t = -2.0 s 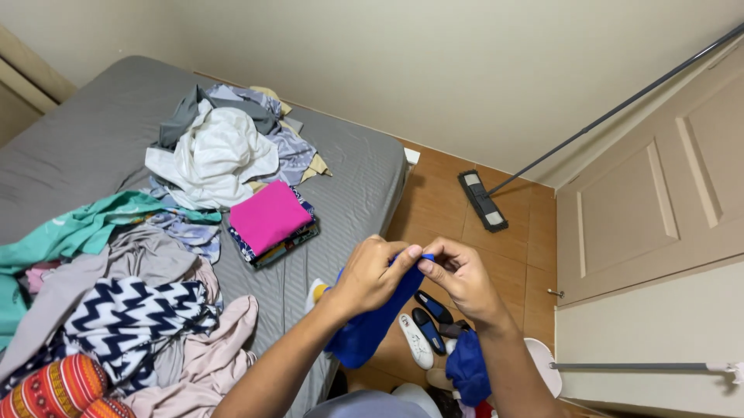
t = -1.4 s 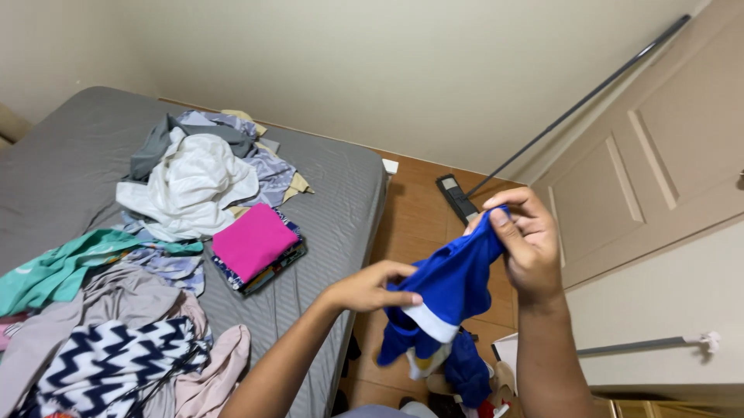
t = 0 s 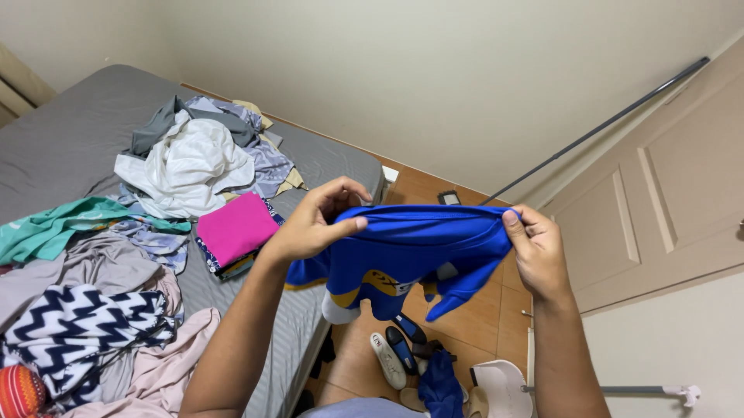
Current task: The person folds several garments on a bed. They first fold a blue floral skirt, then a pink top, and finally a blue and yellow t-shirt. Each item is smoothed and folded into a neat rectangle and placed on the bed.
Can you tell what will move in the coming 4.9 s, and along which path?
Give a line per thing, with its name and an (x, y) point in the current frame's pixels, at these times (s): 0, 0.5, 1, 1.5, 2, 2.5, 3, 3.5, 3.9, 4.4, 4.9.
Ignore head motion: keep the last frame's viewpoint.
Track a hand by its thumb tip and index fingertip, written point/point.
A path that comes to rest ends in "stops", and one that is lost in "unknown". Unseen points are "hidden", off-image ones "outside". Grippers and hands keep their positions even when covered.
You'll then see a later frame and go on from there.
blue and yellow t-shirt: (413, 255) (382, 275) (349, 280) (362, 251) (386, 245) (383, 255) (343, 244) (328, 272) (357, 288) (406, 330) (368, 326)
left hand: (363, 226)/(369, 207) (320, 227)/(340, 213) (295, 190)/(297, 190) (308, 200)/(317, 196) (304, 166)/(309, 172) (315, 213)/(325, 202) (288, 181)/(293, 176) (264, 183)/(269, 177) (247, 243)/(244, 230) (438, 262)/(438, 246) (411, 252)/(412, 240)
right hand: (502, 216)/(492, 224) (480, 232)/(483, 228) (435, 259)/(437, 247) (471, 207)/(472, 210) (459, 208)/(461, 198) (469, 192)/(471, 190) (440, 207)/(444, 209) (424, 244)/(428, 236) (489, 283)/(504, 292) (458, 261)/(475, 249) (424, 243)/(460, 175)

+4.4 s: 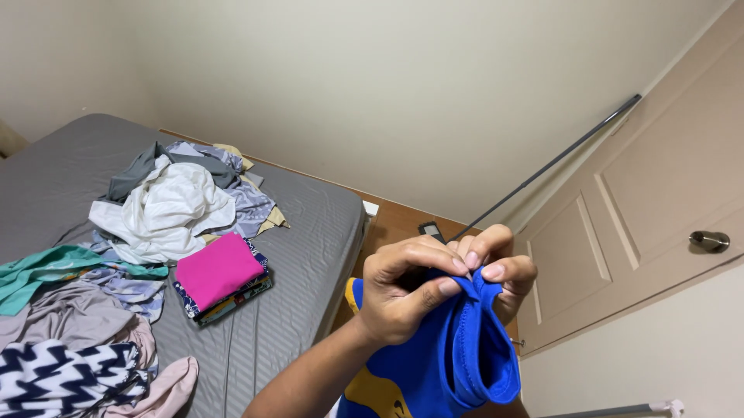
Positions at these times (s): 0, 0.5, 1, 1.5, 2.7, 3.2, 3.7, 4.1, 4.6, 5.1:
blue and yellow t-shirt: (432, 354) (395, 352) (353, 309) (334, 301) (454, 259) (441, 266) (417, 282) (410, 285) (430, 279) (422, 260)
left hand: (458, 285)/(457, 270) (431, 277)/(430, 266) (379, 271)/(364, 263) (366, 279)/(352, 270) (361, 259)/(357, 256) (370, 298)/(366, 276) (338, 288)/(336, 287) (332, 295)/(340, 287) (340, 308)/(343, 297) (302, 234)/(298, 232)
right hand: (475, 283)/(490, 272) (442, 268)/(470, 203) (383, 283)/(392, 238) (370, 257)/(371, 263) (513, 183)/(514, 189) (496, 182)/(498, 188) (469, 203)/(474, 209) (456, 206)/(463, 211) (490, 194)/(494, 198) (512, 199)/(514, 197)

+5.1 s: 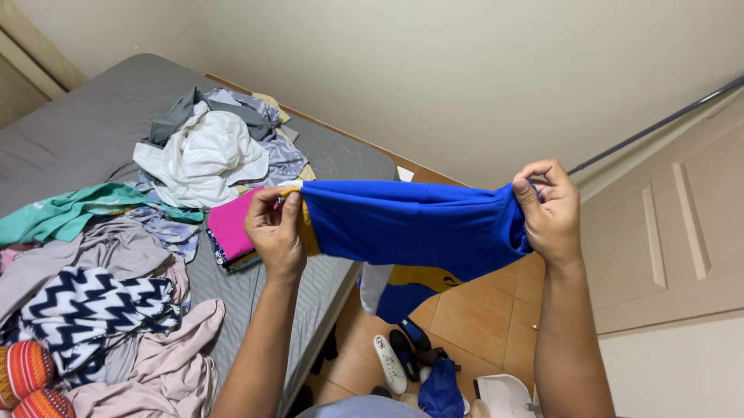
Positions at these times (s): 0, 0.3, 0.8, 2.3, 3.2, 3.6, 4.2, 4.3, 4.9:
blue and yellow t-shirt: (413, 235) (388, 228) (352, 221) (360, 110) (363, 182) stops
left hand: (293, 194)/(289, 191) (260, 186)/(254, 188) (257, 192)/(245, 184) (296, 118)/(297, 122) (313, 214)/(310, 208) (311, 209)/(309, 212) (308, 209)/(306, 211) (307, 211)/(306, 213) (318, 201)/(317, 194)
right hand: (519, 180)/(523, 177) (473, 204)/(477, 184) (450, 179)/(450, 180) (397, 130)/(393, 124) (368, 232)/(370, 228) (378, 242)/(382, 245) (382, 244)/(379, 245) (381, 246)/(378, 246) (371, 241)/(383, 238)

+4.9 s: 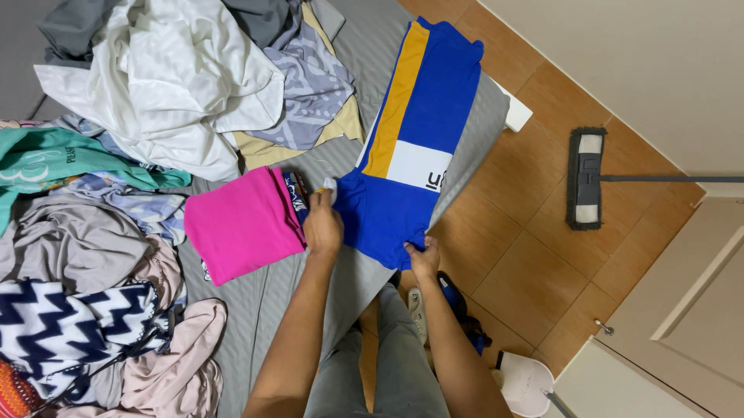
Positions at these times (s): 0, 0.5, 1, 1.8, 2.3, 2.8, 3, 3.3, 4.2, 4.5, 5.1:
blue and yellow t-shirt: (413, 153) (415, 149) (413, 155) (405, 194) (416, 162) (421, 155) (422, 153) (421, 153) (394, 227) (397, 211) (404, 188)
left hand: (329, 212)/(329, 192) (372, 223)/(354, 209) (345, 235)/(338, 224) (339, 273)/(330, 266) (362, 189)/(349, 191) (371, 203)/(359, 192) (363, 192)/(357, 189) (367, 195)/(352, 188) (342, 298)/(338, 298) (347, 255)/(334, 255) (366, 204)/(353, 197)
right hand: (406, 243)/(424, 235) (414, 238)/(426, 235) (402, 252)/(403, 249) (397, 288)/(399, 286) (447, 216)/(445, 218) (430, 216)/(438, 214) (437, 207)/(441, 206) (435, 212)/(440, 213) (396, 317)/(398, 319) (417, 276)/(417, 283) (423, 221)/(429, 220)

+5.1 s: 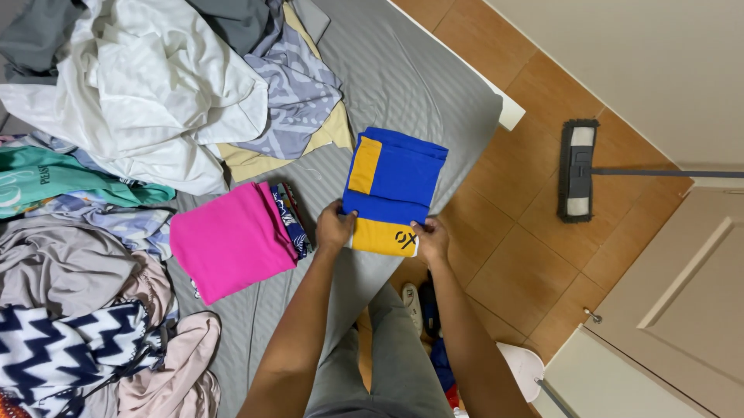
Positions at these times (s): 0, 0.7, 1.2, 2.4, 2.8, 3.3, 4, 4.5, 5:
blue and yellow t-shirt: (393, 192) (395, 186) (398, 181) (398, 183) (399, 182) (388, 211) (377, 196) (382, 191) (383, 195)
left hand: (355, 211)/(341, 203) (361, 187)/(349, 176) (353, 206)/(344, 206) (360, 188)/(350, 185) (361, 189)/(349, 174) (348, 247)/(341, 242) (328, 163)/(313, 164) (345, 173)/(340, 177) (359, 180)/(333, 178)
right hand: (413, 223)/(419, 221) (417, 209)/(423, 211) (413, 223)/(415, 224) (418, 203)/(424, 204) (417, 203)/(431, 199) (395, 259)/(398, 256) (445, 207)/(444, 209) (408, 193)/(415, 196) (405, 195)/(418, 197)

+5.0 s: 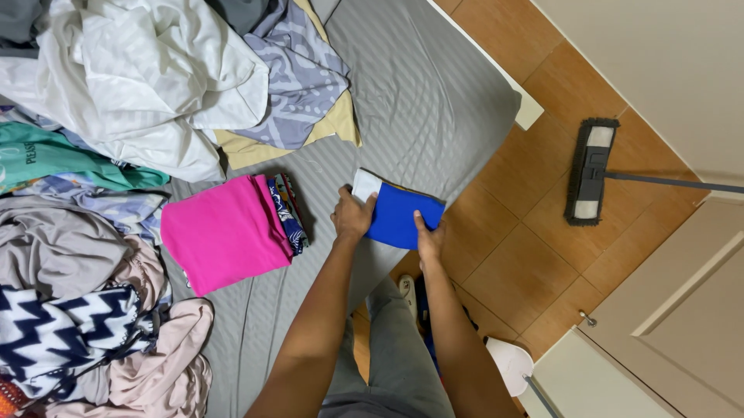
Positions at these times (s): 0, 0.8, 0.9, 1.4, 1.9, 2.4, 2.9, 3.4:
blue and yellow t-shirt: (398, 211) (278, 365) (228, 377) (188, 298) (211, 268) (211, 265) (227, 253) (247, 319)
stack of folded pink top and floral clothes: (230, 232) (230, 232) (230, 232) (230, 232) (230, 232) (244, 239) (258, 231) (278, 287)
left hand: (374, 195)/(346, 190) (208, 376)/(202, 358) (151, 396)/(149, 375) (131, 318)/(100, 313) (161, 280)/(144, 276) (161, 252)/(137, 254) (186, 238)/(168, 249) (198, 321)/(202, 300)
right hand: (420, 213)/(432, 214) (314, 333)/(324, 318) (272, 343)/(283, 325) (241, 288)/(273, 257) (227, 251)/(264, 226) (210, 245)/(247, 211) (226, 232)/(258, 203) (262, 301)/(289, 280)

